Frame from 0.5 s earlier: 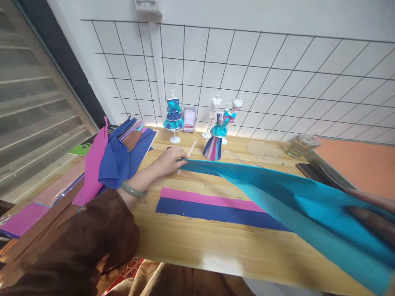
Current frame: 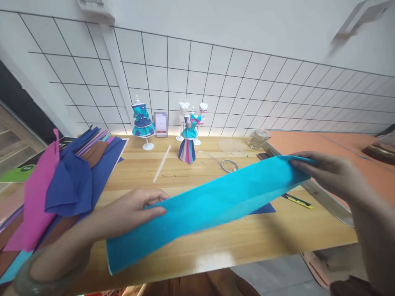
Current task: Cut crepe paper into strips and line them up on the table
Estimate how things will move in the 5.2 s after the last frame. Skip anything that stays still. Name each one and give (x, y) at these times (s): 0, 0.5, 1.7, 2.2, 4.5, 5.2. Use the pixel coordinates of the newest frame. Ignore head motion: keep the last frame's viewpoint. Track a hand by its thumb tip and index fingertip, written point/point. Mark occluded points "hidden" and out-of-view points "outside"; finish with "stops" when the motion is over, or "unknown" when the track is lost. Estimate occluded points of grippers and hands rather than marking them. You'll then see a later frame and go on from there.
turquoise crepe paper sheet: (210, 206) (243, 207) (212, 185) (215, 187) (226, 193) (229, 180)
left hand: (166, 211)/(170, 209) (215, 247)/(220, 232) (211, 194)/(215, 189) (213, 197)/(217, 192) (219, 205)/(235, 214) (231, 203)/(235, 199)

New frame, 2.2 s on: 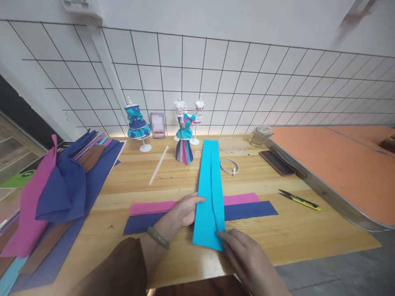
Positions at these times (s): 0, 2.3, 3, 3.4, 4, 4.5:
turquoise crepe paper sheet: (210, 189) (221, 196) (225, 182) stops
yellow and black snips: (301, 201) (301, 201) hidden hidden (299, 199) (302, 240)
left hand: (209, 200)/(213, 195) (211, 210)/(229, 220) (226, 207)/(231, 202) (219, 195)/(231, 199) (238, 210)/(236, 200) (231, 216)/(228, 213)
right hand: (228, 247)/(216, 236) (227, 156)/(223, 158) (228, 138)/(229, 134) (234, 152)/(241, 145) (308, 210)/(300, 198) (296, 243)/(297, 247)

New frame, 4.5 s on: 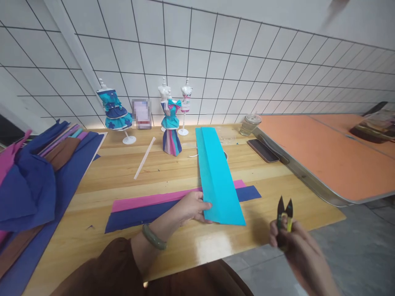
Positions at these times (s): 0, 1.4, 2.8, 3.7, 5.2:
yellow and black snips: (285, 224) (222, 238) (222, 229) (219, 227) (226, 248)
right hand: (279, 226)/(280, 230) (223, 220)/(213, 234) (222, 212)/(213, 228) (223, 210)/(214, 231) (224, 228)/(212, 243)

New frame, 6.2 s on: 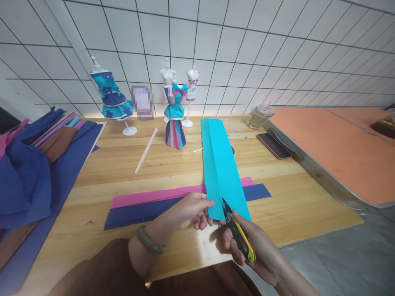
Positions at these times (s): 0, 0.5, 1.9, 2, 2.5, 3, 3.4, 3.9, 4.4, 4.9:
yellow and black snips: (238, 230) (231, 219) (228, 216) (228, 216) (228, 215) (227, 206) (226, 203) (225, 203) (225, 199) (224, 194)
right hand: (230, 209)/(223, 236) (225, 199)/(221, 233) (223, 199)/(220, 233) (223, 198)/(219, 232) (226, 197)/(220, 230) (224, 190)/(220, 217) (222, 189)/(222, 214) (222, 188)/(223, 211) (222, 185)/(223, 203) (223, 182)/(224, 197)

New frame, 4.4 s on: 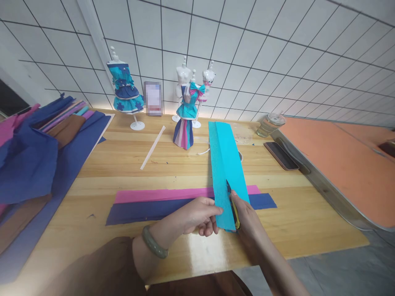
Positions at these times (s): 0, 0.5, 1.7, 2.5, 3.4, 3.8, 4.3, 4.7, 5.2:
yellow and black snips: (233, 206) (232, 201) (232, 195) (231, 192) (230, 186) (231, 186) (230, 186) (229, 186) (229, 183)
right hand: (231, 191)/(230, 209) (232, 188)/(231, 203) (230, 181)/(229, 201) (229, 180)/(226, 194) (228, 175)/(228, 191) (229, 175)/(229, 190) (229, 175)/(229, 191) (227, 175)/(225, 188) (226, 171)/(226, 186)

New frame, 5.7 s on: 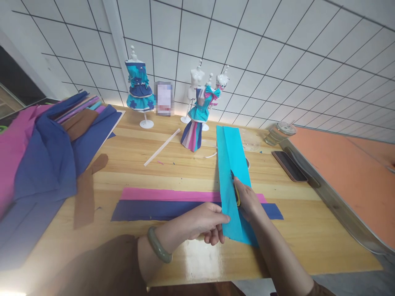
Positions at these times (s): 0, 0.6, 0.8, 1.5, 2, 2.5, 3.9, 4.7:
yellow and black snips: (236, 189) (236, 186) (235, 184) (235, 182) (235, 181) (235, 178) (235, 175) (233, 170)
right hand: (233, 177)/(230, 189) (232, 175)/(227, 185) (232, 174)/(230, 186) (232, 170)/(232, 184) (231, 170)/(233, 183) (231, 167)/(232, 178) (230, 163)/(232, 173) (230, 160)/(231, 170)

